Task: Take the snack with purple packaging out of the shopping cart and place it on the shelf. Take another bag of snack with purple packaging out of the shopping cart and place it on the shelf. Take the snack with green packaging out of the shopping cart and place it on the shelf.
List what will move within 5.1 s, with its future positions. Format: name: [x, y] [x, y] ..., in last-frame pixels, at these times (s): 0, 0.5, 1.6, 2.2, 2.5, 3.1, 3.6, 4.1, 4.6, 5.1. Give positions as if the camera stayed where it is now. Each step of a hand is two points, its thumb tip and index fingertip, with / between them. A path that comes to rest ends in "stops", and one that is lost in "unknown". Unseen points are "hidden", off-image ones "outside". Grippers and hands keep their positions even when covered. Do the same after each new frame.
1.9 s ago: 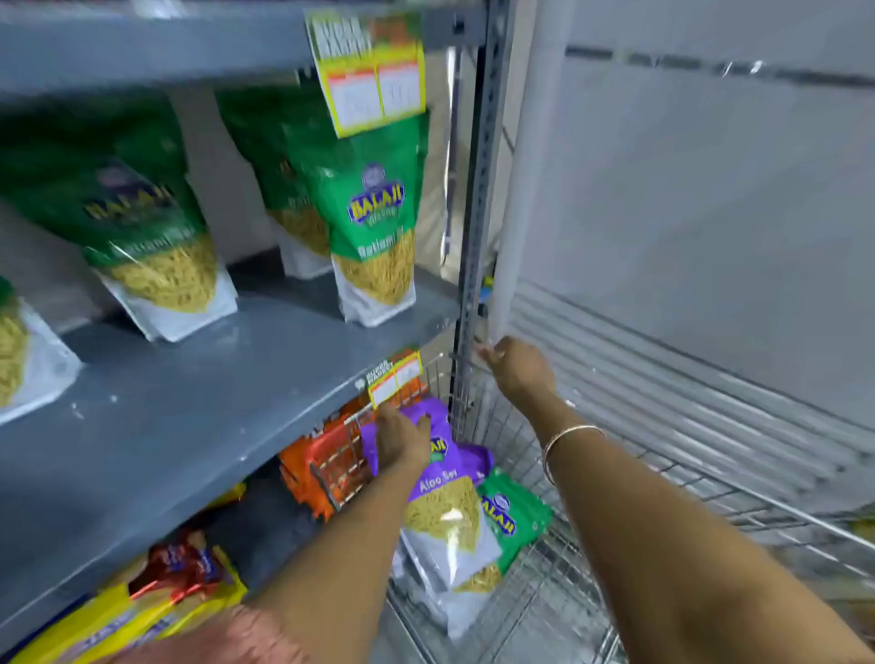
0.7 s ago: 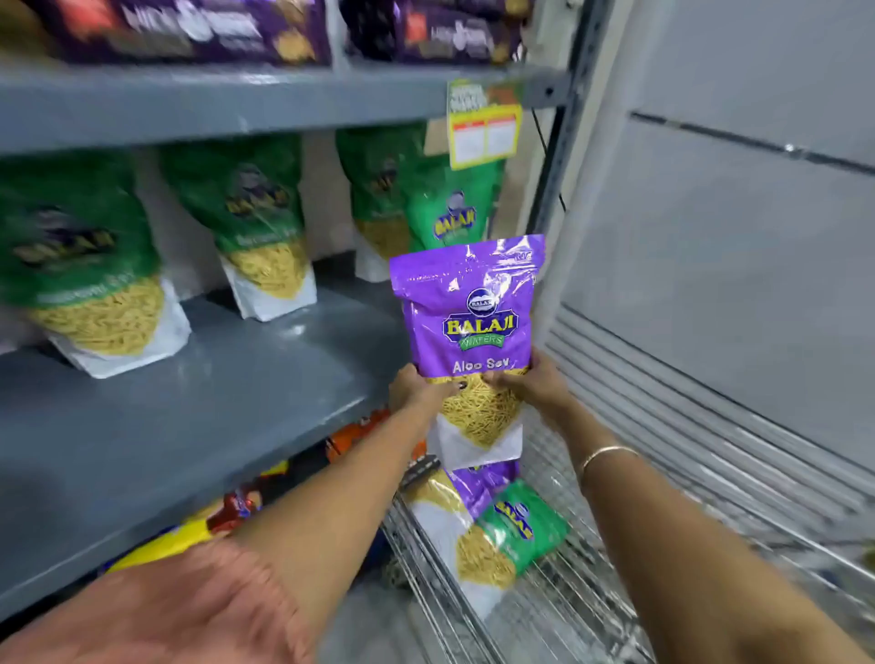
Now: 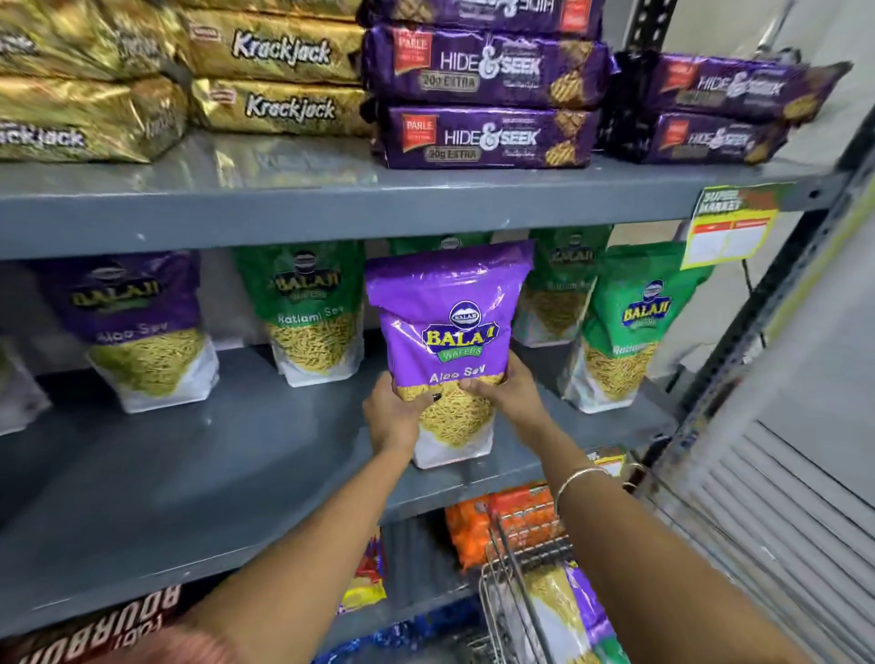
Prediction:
purple Balaji Aloo Sev bag: [451, 359] [448, 339] stops
purple Balaji Aloo Sev bag: [558, 602] [558, 602] [574, 604] [630, 600] [659, 558] [305, 386] [277, 377] stops
green Balaji Ratlami Sev bag: [604, 652] [604, 652] [604, 652] [604, 652] [604, 652] [604, 652] [604, 652] [604, 652] outside outside
left hand: [437, 394]/[413, 387] [438, 379]/[392, 360] [566, 589]/[564, 599] [610, 566]/[616, 579] [615, 543]/[621, 532] [270, 418]/[246, 402] [246, 399]/[217, 385] [554, 503]/[552, 494] outside/[576, 656] [613, 656]/[580, 639]
right hand: [458, 389]/[475, 358] [466, 377]/[493, 348] [592, 579]/[579, 610] [642, 595]/[647, 581] [678, 561]/[682, 539] [317, 411]/[332, 373] [294, 397]/[312, 361] [582, 496]/[580, 495] outside outside

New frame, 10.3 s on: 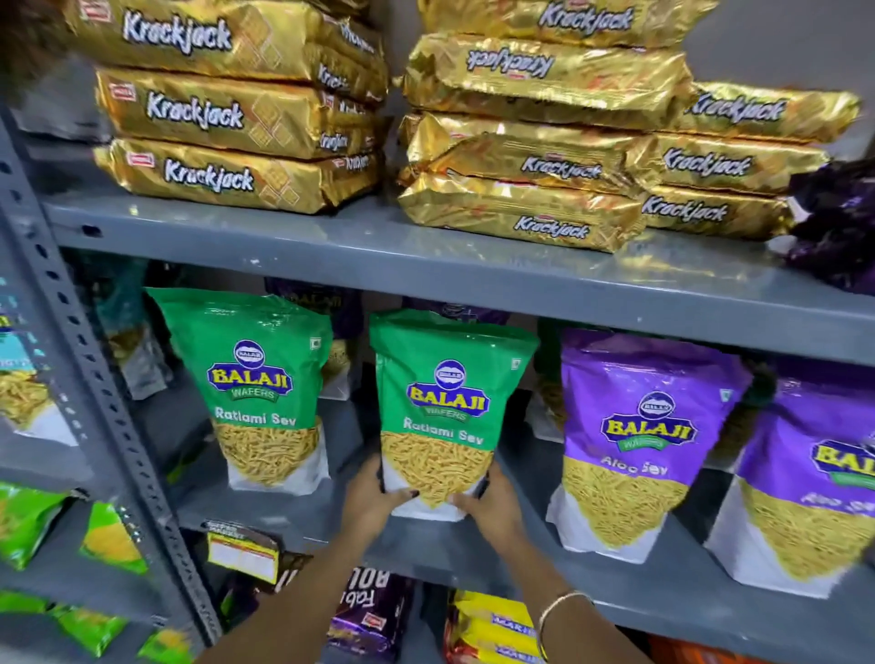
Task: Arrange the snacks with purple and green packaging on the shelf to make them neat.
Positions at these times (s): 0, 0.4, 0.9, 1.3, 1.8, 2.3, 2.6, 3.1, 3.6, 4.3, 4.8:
purple Balaji Aloo Sev bag: [636, 449] [636, 449] [636, 449] [636, 449] [636, 449] [636, 449] [636, 449] [647, 462] [645, 461] [651, 465] [651, 465]
left hand: [415, 490]/[398, 460] [378, 487]/[393, 484] [374, 477]/[374, 493] [397, 505]/[396, 467] [414, 510]/[404, 466] [431, 549]/[389, 512] [580, 546]/[542, 490] [610, 555]/[571, 503] [619, 548]/[563, 479] [763, 571]/[718, 525] [773, 582]/[737, 540]
right hand: [444, 501]/[467, 464] [468, 357]/[503, 333] [446, 309]/[462, 303] [488, 413]/[493, 413] [458, 513]/[483, 464] [511, 526]/[534, 518] [626, 535]/[678, 512] [631, 560]/[649, 509] [656, 555]/[684, 522] [811, 585]/[825, 544] [825, 591]/[842, 547]

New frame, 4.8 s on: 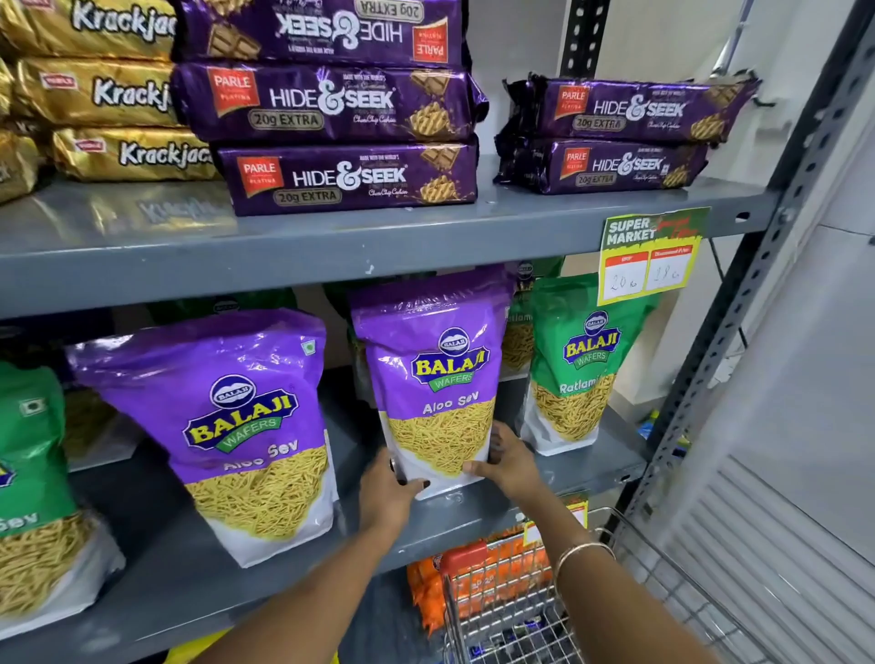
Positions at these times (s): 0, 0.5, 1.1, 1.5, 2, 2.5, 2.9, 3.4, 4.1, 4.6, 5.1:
purple Balaji Aloo Sev bag: [239, 441] [239, 441] [262, 432] [259, 431] [259, 431] [259, 431] [259, 431] [266, 432] [246, 434] [227, 441] [227, 441]
green Balaji Ratlami Sev bag: [30, 507] [30, 507] [30, 507] [30, 507] [9, 487] [7, 488] outside stops
left hand: [429, 485]/[404, 460] [294, 565]/[243, 536] [264, 540]/[234, 499] [80, 611]/outside outside outside [103, 595]/[79, 554] [256, 536]/[226, 508] [237, 536]/[192, 504] [412, 482]/[368, 446] [428, 466]/[402, 455]
right hand: [463, 474]/[480, 429] [335, 512]/[363, 472] [287, 529]/[325, 467] [173, 569]/[199, 540] [28, 599]/[87, 538] [20, 604]/[83, 528] [137, 518]/[211, 495] [291, 532]/[314, 472] [283, 520]/[324, 469] [469, 455]/[503, 429] [457, 464]/[478, 425]

